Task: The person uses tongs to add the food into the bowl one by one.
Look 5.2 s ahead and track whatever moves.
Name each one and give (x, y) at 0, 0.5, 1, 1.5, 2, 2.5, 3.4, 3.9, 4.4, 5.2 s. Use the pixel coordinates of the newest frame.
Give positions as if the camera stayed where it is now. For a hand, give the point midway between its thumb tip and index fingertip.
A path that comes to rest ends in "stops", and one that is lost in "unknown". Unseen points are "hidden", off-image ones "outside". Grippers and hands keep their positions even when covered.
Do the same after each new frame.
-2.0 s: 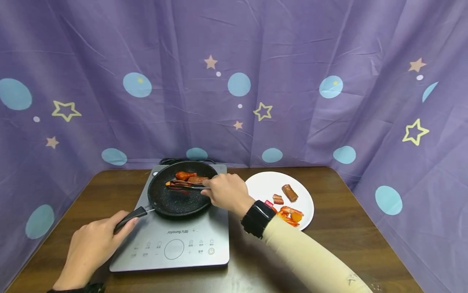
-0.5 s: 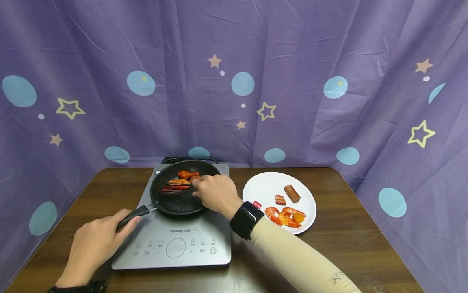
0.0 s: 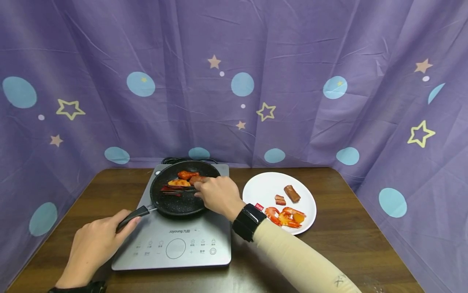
metal tongs: (186, 190) (188, 188) (235, 173) (288, 180) (306, 190) (306, 195) (303, 196) (301, 196) (301, 194) (266, 178)
brown meat slab: (292, 194) (292, 194) (292, 194) (292, 194) (292, 194) (292, 194) (291, 193) (290, 193) (290, 192) (247, 175)
right hand: (193, 193) (194, 190) (239, 178) (290, 186) (309, 197) (309, 204) (307, 206) (305, 202) (306, 201) (269, 184)

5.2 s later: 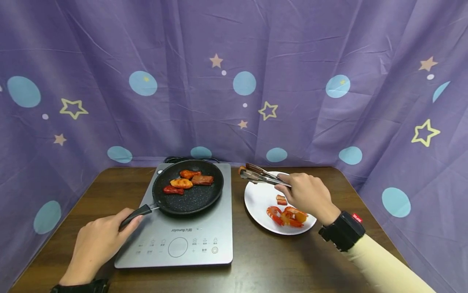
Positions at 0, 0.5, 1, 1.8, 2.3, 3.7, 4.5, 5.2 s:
metal tongs: (268, 177) (231, 178) (218, 184) (216, 184) (216, 184) (259, 176) (302, 192) (303, 198)
brown meat slab: (249, 174) (212, 176) (204, 187) stops
right hand: (271, 184) (237, 181) (224, 188) (223, 186) (223, 185) (264, 180) (305, 195) (306, 201)

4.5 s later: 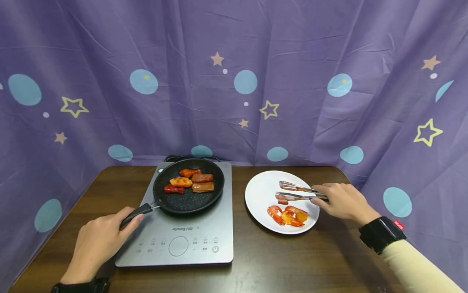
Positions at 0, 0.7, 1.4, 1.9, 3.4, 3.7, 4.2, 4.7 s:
metal tongs: (303, 192) (304, 198) (302, 197) (301, 197) (249, 177) (229, 180) (201, 192) (189, 193)
small striped pork belly piece: (282, 199) (282, 199) (282, 198) (281, 195) (229, 172) (208, 178) (179, 193) (169, 196)
right hand: (306, 194) (307, 200) (305, 200) (306, 201) (257, 180) (237, 184) (206, 193) (192, 195)

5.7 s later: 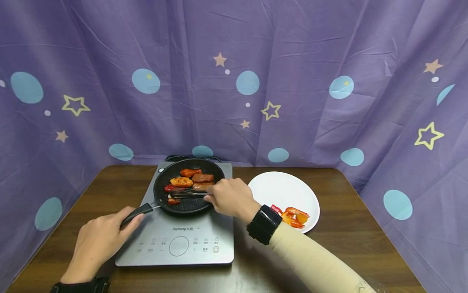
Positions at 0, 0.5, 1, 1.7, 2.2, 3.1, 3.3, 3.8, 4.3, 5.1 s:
metal tongs: (195, 193) (193, 193) (219, 179) (281, 197) (294, 214) (289, 216) (290, 216) (290, 216) (271, 196) (213, 189)
red-orange shrimp: (276, 214) (276, 214) (276, 214) (276, 214) (276, 214) (269, 210) (269, 210) (269, 209) (245, 186) (191, 189)
right hand: (203, 198) (203, 200) (224, 185) (285, 203) (298, 221) (299, 228) (298, 227) (300, 228) (278, 207) (225, 194)

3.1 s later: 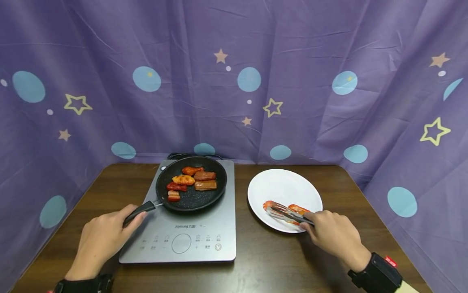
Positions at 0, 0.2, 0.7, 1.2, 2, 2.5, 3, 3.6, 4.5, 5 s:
metal tongs: (292, 214) (292, 214) (292, 214) (273, 194) (214, 187) (210, 190) (207, 193) (213, 188) (224, 180) (278, 183)
red-orange shrimp: (271, 208) (271, 208) (271, 207) (246, 184) (192, 187) (188, 192) stops
right hand: (301, 226) (301, 225) (303, 226) (280, 205) (227, 192) (221, 194) (217, 194) (221, 189) (238, 183) (284, 187)

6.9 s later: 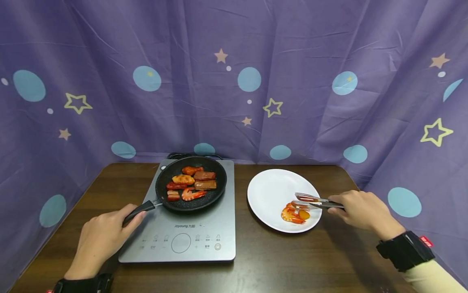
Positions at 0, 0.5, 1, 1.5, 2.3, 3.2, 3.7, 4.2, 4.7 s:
metal tongs: (319, 203) (322, 201) (319, 202) (318, 197) (322, 189) (281, 178) (236, 184) (211, 195) (206, 196)
red-orange shrimp: (295, 206) (294, 203) (293, 201) (291, 194) (298, 187) (251, 176) (207, 186) (181, 200) (176, 201)
yellow-orange shrimp: (290, 216) (290, 216) (290, 216) (284, 204) (287, 197) stops
right hand: (323, 207) (326, 206) (325, 208) (326, 206) (334, 198) (290, 183) (247, 189) (217, 199) (215, 201)

